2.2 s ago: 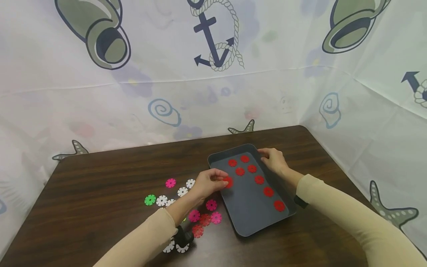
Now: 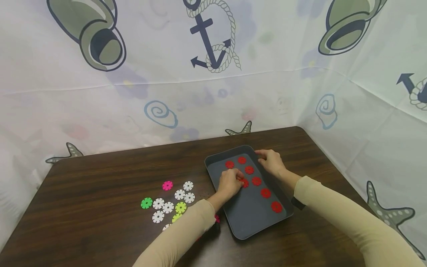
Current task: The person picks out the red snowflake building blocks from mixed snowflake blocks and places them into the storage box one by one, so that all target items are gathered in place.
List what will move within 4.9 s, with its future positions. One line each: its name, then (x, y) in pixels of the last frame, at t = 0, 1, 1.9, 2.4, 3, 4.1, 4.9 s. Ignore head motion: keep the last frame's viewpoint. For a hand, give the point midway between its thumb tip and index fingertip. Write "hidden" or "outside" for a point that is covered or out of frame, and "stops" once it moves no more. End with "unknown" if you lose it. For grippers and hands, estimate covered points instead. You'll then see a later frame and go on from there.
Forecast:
left hand: (238, 180) (238, 179) (224, 185) (209, 201) (195, 220) (191, 232) (190, 234)

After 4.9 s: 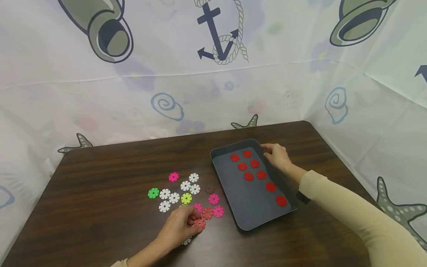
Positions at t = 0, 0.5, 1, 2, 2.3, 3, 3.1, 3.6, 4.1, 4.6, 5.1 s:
red snowflake block: (200, 224) (200, 224) (201, 223) (210, 215) (222, 200) (251, 186) (252, 186) (256, 187) stops
left hand: (195, 224) (195, 224) (197, 223) (205, 212) (218, 199) (246, 184) (247, 184) stops

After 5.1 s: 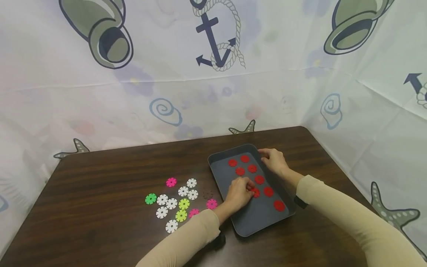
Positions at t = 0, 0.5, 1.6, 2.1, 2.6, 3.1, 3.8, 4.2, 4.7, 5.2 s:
left hand: (248, 191) (248, 189) (237, 192) (219, 195) (206, 206) (201, 215) (202, 216) stops

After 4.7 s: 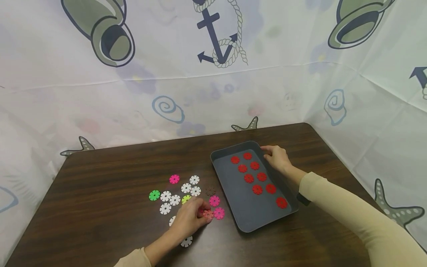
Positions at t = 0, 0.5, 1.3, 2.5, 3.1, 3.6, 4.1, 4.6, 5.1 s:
red snowflake block: (208, 215) (209, 215) (210, 214) (227, 196) (253, 200) (262, 202) (265, 203) stops
left hand: (204, 214) (205, 214) (205, 214) (223, 195) (250, 198) (258, 201) stops

